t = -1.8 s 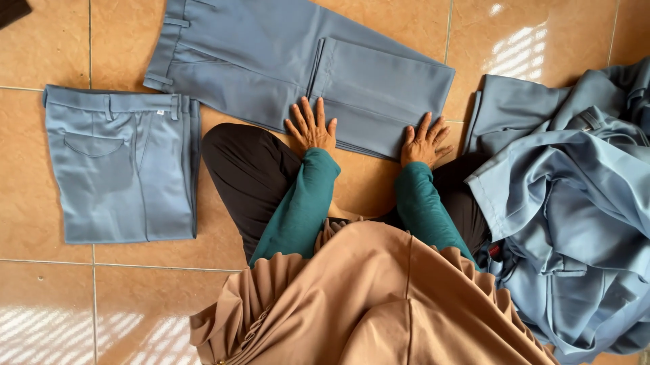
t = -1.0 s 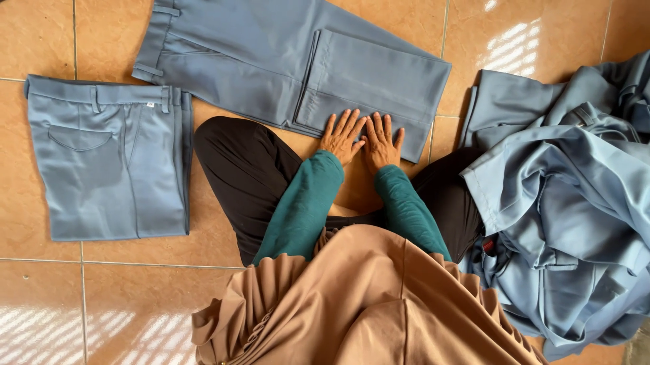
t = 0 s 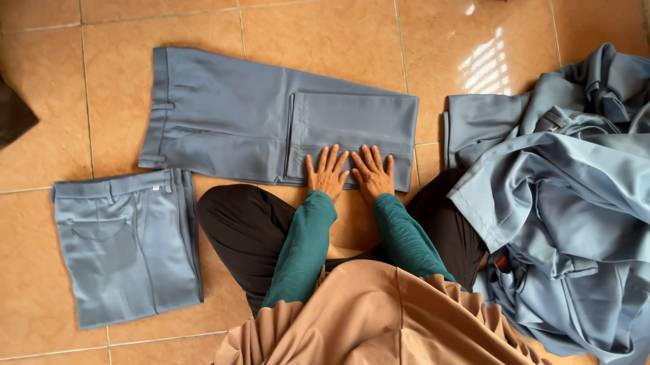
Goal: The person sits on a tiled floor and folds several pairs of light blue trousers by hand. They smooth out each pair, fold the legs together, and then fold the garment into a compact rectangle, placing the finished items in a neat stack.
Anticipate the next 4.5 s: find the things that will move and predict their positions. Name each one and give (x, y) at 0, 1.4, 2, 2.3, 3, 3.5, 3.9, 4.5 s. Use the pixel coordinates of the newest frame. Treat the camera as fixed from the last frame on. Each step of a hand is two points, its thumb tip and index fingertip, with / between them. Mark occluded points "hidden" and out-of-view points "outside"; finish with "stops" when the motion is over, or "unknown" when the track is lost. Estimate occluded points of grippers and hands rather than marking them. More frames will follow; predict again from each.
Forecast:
light blue trousers: (282, 124) (339, 128) (322, 122) (329, 121) (347, 128) (339, 129) (346, 129) (346, 129)
left hand: (349, 172)/(348, 152) (370, 203)/(363, 163) (358, 177)/(351, 185) (377, 198)/(381, 189) (313, 153)/(307, 138) (284, 176)/(283, 166) (322, 155)/(316, 138) (340, 146)/(330, 126)
right hand: (352, 171)/(353, 152) (462, 116)/(476, 103) (351, 138)/(358, 119) (372, 166)/(368, 145) (391, 159)/(390, 140) (382, 159)/(378, 139) (368, 150)/(369, 131) (350, 137)/(354, 119)

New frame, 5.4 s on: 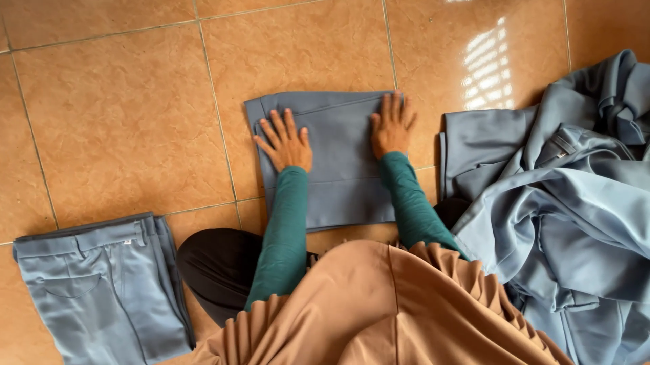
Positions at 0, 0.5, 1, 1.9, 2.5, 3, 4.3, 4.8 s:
light blue trousers: (330, 160) (330, 160) (330, 160) (330, 160) (330, 160) (330, 160) (330, 160) (335, 186)
left hand: (305, 128)/(288, 109) (307, 142)/(291, 123) (301, 174)/(286, 156) (322, 179)/(318, 160) (304, 158)/(296, 139) (305, 155)/(293, 136) (296, 187)/(267, 171) (304, 199)/(283, 194)
right hand: (373, 114)/(386, 94) (377, 126)/(393, 105) (386, 158)/(394, 140) (367, 172)/(368, 155) (380, 152)/(388, 133) (381, 146)/(386, 125) (372, 170)/(376, 152) (347, 261)/(353, 204)

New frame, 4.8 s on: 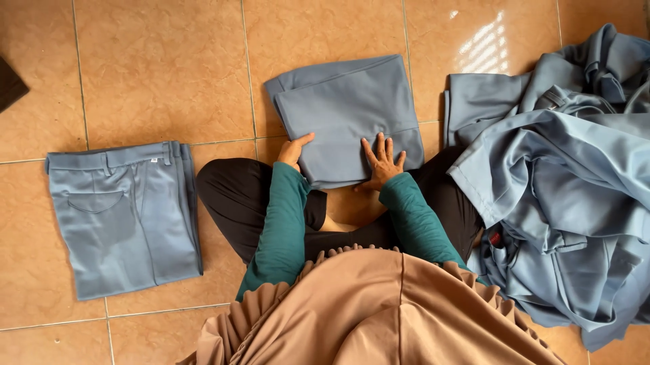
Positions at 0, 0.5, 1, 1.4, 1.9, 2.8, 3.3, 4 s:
light blue trousers: (347, 122) (305, 121) (330, 106) (336, 99) (346, 99) stops
left hand: (318, 133)/(297, 137) (307, 120)/(280, 115) (279, 125)/(258, 114) (293, 125)/(276, 126) (293, 136)/(280, 132) (291, 158)/(291, 160) (288, 160)/(286, 161) (354, 129)/(352, 109)
right hand: (353, 193)/(362, 140) (368, 166)/(360, 151) (365, 144)/(377, 134) (383, 128)/(383, 131) (401, 138)/(410, 126) (413, 150)/(410, 147) (407, 153)/(407, 152) (359, 116)/(367, 99)

